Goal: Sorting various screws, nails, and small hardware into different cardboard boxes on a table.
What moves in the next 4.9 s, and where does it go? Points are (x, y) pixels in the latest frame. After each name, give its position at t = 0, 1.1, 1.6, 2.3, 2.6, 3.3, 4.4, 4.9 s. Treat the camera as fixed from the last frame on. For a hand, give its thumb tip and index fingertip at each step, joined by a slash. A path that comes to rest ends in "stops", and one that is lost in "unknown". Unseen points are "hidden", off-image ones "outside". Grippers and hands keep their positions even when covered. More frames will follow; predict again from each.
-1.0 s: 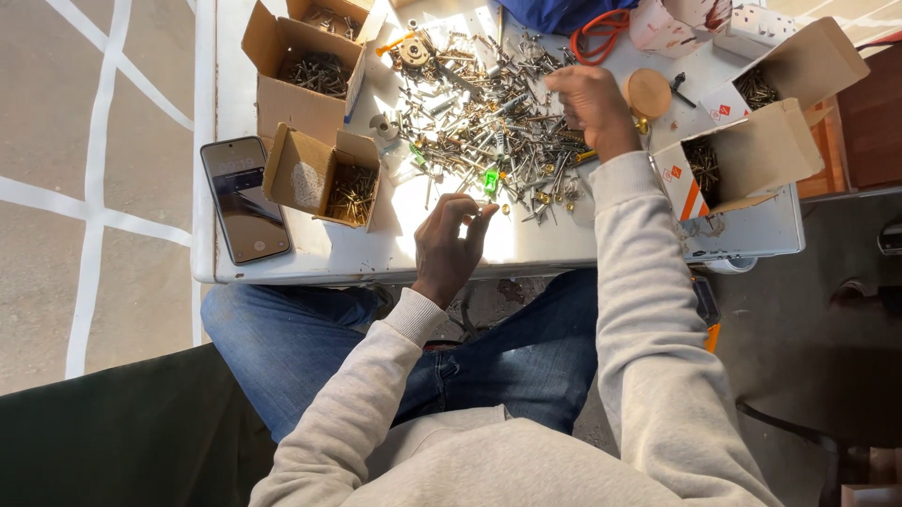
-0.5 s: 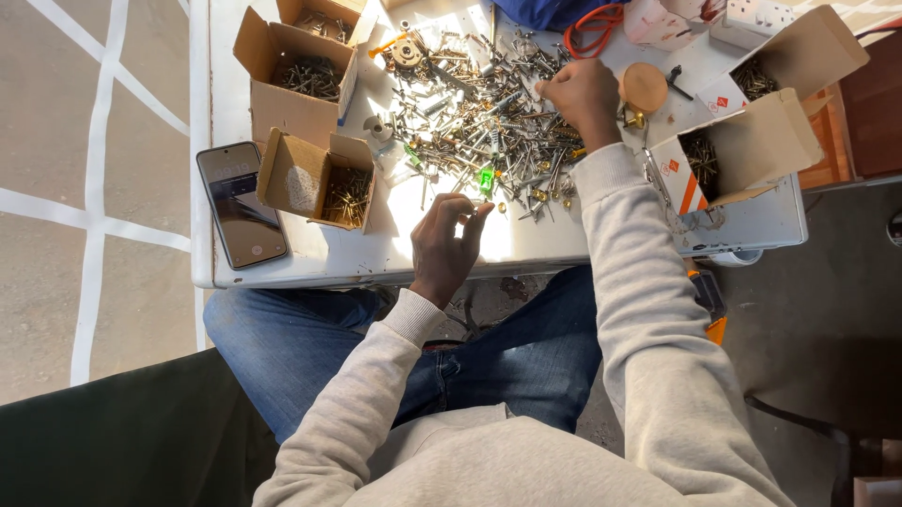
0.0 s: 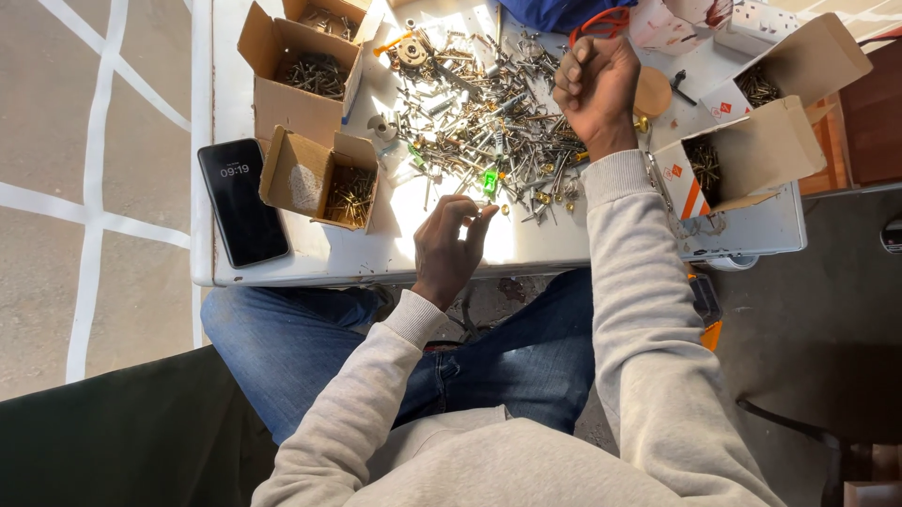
handful of brass screws: hidden hidden hidden (504, 308) (513, 279) (505, 290) (462, 296) (467, 297)
thin silver nail: hidden hidden (564, 212) hidden hidden hidden (468, 277) (474, 278)
left hand: (494, 211)/(473, 217) (491, 211)/(470, 218) (489, 217)/(486, 216) (505, 301)/(513, 273) (427, 259)/(470, 231) (430, 258)/(473, 233) (421, 254)/(479, 223) (425, 251)/(486, 225)
right hand: (592, 44)/(584, 58) (571, 86)/(554, 84) (570, 202)/(556, 209) (514, 259)/(500, 268) (549, 254)/(510, 247) (562, 271)/(502, 240) (476, 288)/(479, 282) (482, 286)/(475, 266)

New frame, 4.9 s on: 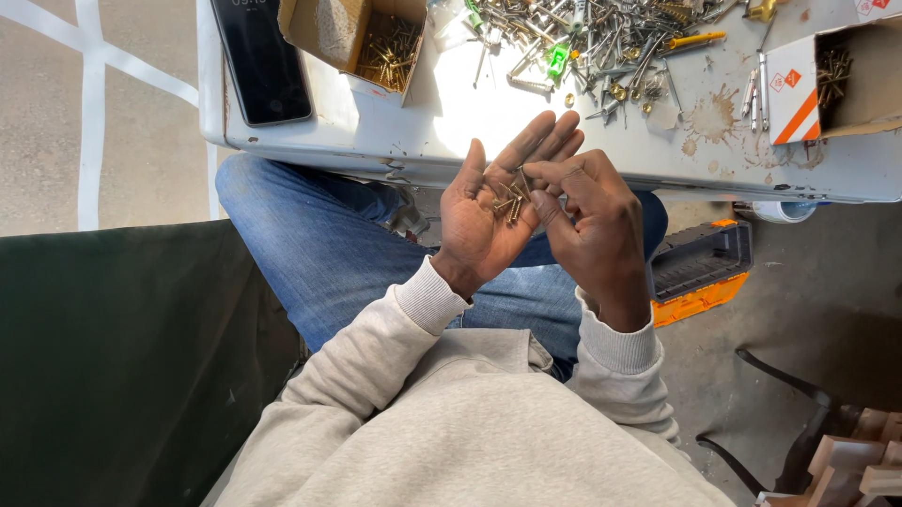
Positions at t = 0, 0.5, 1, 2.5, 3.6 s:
thin silver nail: (524, 179) (518, 187) hidden (684, 85) (702, 93)
left hand: (471, 137)/(550, 115) (480, 144)/(553, 121) (464, 137)/(533, 113) outside (609, 101)/(607, 102)
right hand: (535, 188)/(531, 163) (523, 199)/(528, 186) (603, 110)/(606, 109) (695, 104)/(681, 122) (709, 105)/(693, 125)

